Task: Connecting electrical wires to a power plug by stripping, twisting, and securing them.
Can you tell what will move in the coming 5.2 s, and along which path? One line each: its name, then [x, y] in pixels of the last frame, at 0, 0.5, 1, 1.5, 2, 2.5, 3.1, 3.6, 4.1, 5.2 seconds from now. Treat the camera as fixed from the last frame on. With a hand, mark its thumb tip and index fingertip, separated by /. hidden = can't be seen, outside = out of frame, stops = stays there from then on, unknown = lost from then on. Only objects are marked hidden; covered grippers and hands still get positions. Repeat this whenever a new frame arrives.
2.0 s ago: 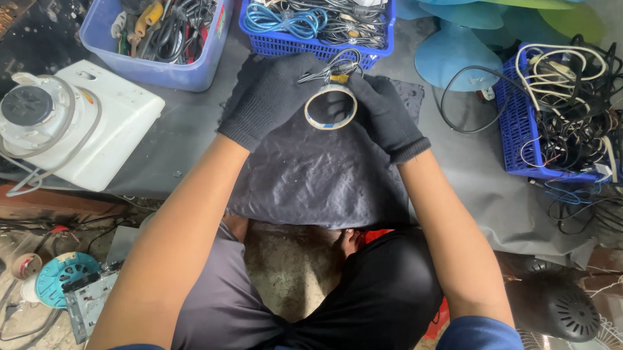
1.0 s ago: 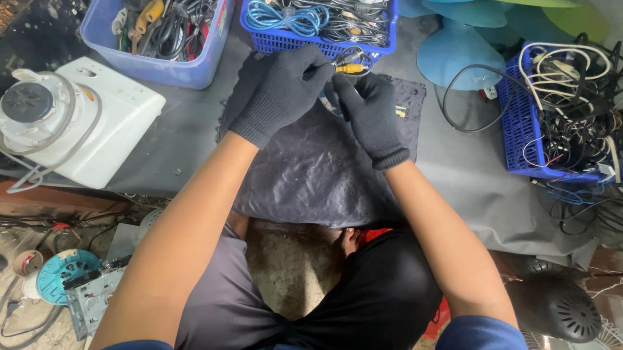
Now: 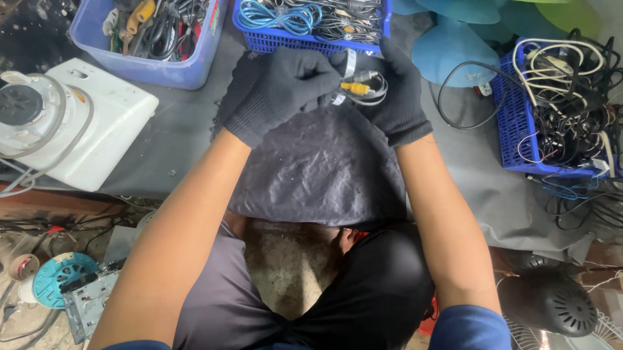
coiled grey cable with yellow plug: [358, 87] [356, 106] [333, 85] [336, 58] [334, 64] [349, 90] [341, 90] [329, 60] [332, 53] [343, 69]
thin roll of tape: [346, 76] [345, 57] [346, 45] [330, 106] [319, 94] [338, 63] [340, 41] [333, 56] [337, 79] [323, 54]
left hand: [339, 78]/[322, 100] [343, 100]/[324, 109] [329, 69]/[319, 57] [316, 54]/[311, 71] [323, 59]/[305, 75] [334, 78]/[317, 87] [330, 70]/[317, 72] [307, 51]/[313, 61] [309, 53]/[309, 70] [326, 62]/[314, 70]
right hand: [366, 63]/[347, 59] [338, 72]/[337, 73] [333, 70]/[341, 82] [327, 66]/[336, 111] [323, 78]/[318, 94] [376, 44]/[351, 41] [338, 62]/[342, 76] [341, 64]/[334, 91] [356, 45]/[320, 85] [333, 76]/[326, 67]

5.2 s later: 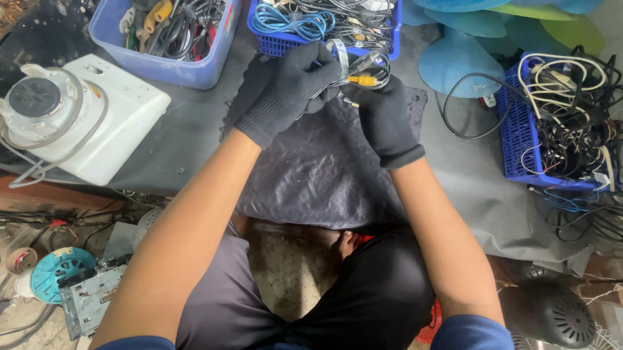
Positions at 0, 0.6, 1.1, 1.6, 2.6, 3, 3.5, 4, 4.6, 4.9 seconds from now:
coiled grey cable with yellow plug: [356, 75] [364, 114] [353, 92] [343, 60] [361, 74] [351, 75] [343, 60] [344, 64] [338, 64] [335, 75]
thin roll of tape: [337, 60] [348, 77] [356, 52] [349, 86] [351, 106] [353, 108] [346, 91] [341, 99] [334, 92] [330, 102]
yellow utility knife: [354, 104] [354, 104] [354, 104] [354, 104] [354, 104] [354, 104] [354, 104] [375, 107] [410, 70] [372, 85]
left hand: [340, 68]/[328, 75] [347, 98]/[336, 105] [333, 81]/[330, 74] [325, 61]/[326, 66] [349, 71]/[336, 85] [341, 86]/[345, 86] [333, 67]/[343, 51] [335, 70]/[347, 57] [330, 69]/[341, 58] [327, 81]/[346, 68]
right hand: [345, 81]/[339, 73] [362, 85]/[360, 57] [361, 64]/[369, 44] [365, 60]/[367, 103] [347, 82]/[338, 112] [345, 86]/[335, 99] [342, 85]/[334, 86] [378, 108]/[371, 105] [384, 67]/[389, 64] [346, 88]/[366, 41]

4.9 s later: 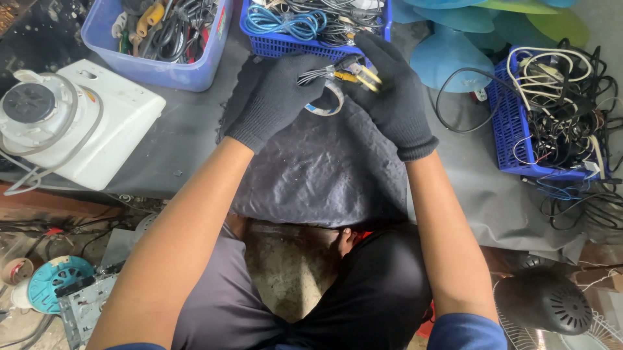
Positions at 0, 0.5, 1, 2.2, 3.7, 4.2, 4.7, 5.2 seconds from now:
coiled grey cable with yellow plug: [329, 72] [329, 74] [331, 65] [334, 60] [334, 62] [332, 60] [335, 65] [337, 63]
thin roll of tape: [324, 98] [327, 101] [334, 96] [342, 101] [339, 107] [334, 83] [331, 91] [323, 105]
yellow utility knife: [366, 77] [357, 81] [370, 74] [380, 70] [370, 72] [368, 71] [364, 76] [366, 76]
left hand: [321, 78]/[339, 65] [323, 79]/[328, 51] [329, 86]/[324, 70] [327, 98]/[345, 83] [333, 76]/[340, 41] [339, 90]/[345, 39] [337, 87]/[339, 44] [321, 71]/[325, 41]
right hand: [339, 85]/[358, 37] [342, 86]/[347, 65] [357, 80]/[358, 59] [353, 79]/[355, 65] [349, 80]/[347, 60] [345, 78]/[346, 57] [348, 79]/[353, 58] [347, 77]/[352, 58]

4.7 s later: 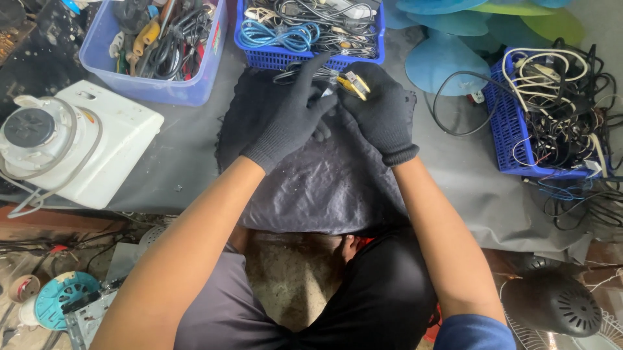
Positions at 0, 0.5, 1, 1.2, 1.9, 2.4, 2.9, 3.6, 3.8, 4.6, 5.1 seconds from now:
coiled grey cable with yellow plug: [329, 75] [330, 73] [330, 76] [327, 77] [311, 67] [313, 66] [317, 64] [319, 66] [321, 65] [328, 65] [341, 75]
thin roll of tape: [326, 100] [319, 114] [317, 117] [313, 116] [296, 107] [300, 108] [303, 107] [304, 109] [306, 107] [355, 125] [350, 141]
yellow utility knife: [358, 85] [360, 85] [364, 88] [360, 82] [344, 80] [333, 93] [340, 87] [342, 89] [344, 100] [353, 107] [353, 107]
left hand: [332, 96]/[333, 54] [315, 82]/[318, 52] [318, 86]/[311, 66] [317, 80]/[305, 67] [297, 72]/[281, 67] [303, 72]/[286, 66] [306, 74]/[290, 68] [309, 74]/[294, 65] [312, 78]/[296, 65] [317, 65]/[302, 56] [331, 80]/[313, 68]
right hand: [342, 88]/[347, 67] [342, 86]/[346, 68] [341, 87]/[345, 69] [337, 92]/[342, 69] [344, 96]/[333, 82] [348, 116]/[334, 90] [352, 106]/[344, 87] [350, 107]/[346, 83] [345, 107]/[340, 90] [356, 109]/[353, 121] [367, 98]/[385, 57]

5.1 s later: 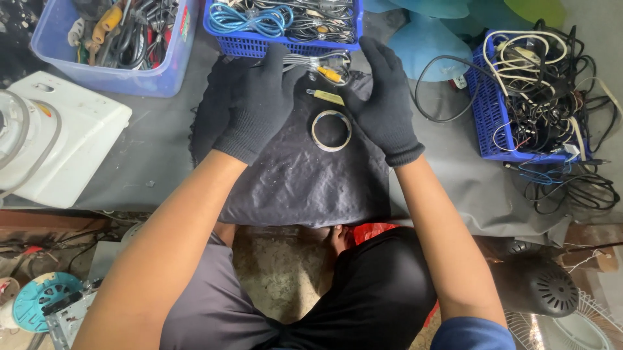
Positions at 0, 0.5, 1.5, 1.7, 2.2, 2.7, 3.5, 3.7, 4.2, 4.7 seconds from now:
coiled grey cable with yellow plug: [314, 63] [317, 56] [308, 81] [307, 81] [291, 84] [294, 100] [309, 5] outside hidden hidden
left hand: [304, 68]/[284, 56] [297, 77]/[308, 54] [303, 90]/[291, 89] [303, 87]/[288, 97] [298, 94]/[276, 102] [305, 113]/[282, 107] [281, 48]/[256, 2] [290, 33]/outside [278, 32]/outside [252, 28]/[250, 13]
right hand: [341, 87]/[357, 43] [325, 74]/[340, 60] [310, 86]/[314, 74] [315, 88]/[316, 70] [306, 76]/[307, 81] [308, 102]/[308, 102] [313, 19]/[332, 23] outside outside [239, 8]/outside

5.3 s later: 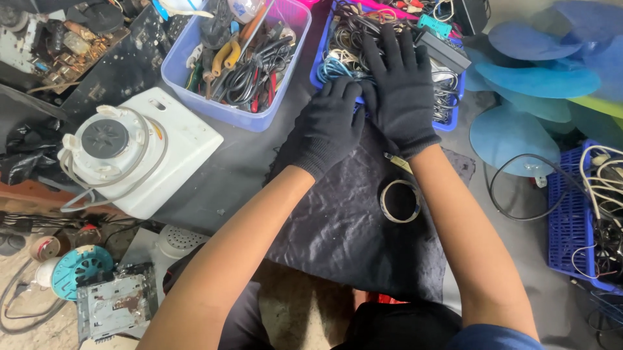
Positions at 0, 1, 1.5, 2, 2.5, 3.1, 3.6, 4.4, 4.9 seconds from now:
white cable: [604, 177] [604, 177] [604, 177] [516, 130] [537, 133] [548, 163] [576, 164] [550, 153] [538, 145]
left hand: [363, 110]/[359, 97] [472, 159]/[462, 100] [507, 169]/[492, 156] [558, 121]/[546, 131] [529, 158]/[552, 150] [543, 181]/[565, 177] [621, 180]/[610, 171] [602, 166]/[596, 169] [550, 171]/[556, 168]
right hand: [358, 81]/[364, 36] [462, 127]/[475, 105] [519, 121]/[538, 107] [578, 158]/[569, 154] [588, 156]/[573, 165] [619, 178]/[601, 191] [586, 188]/[582, 188] [584, 183]/[583, 179] [571, 199]/[577, 182]

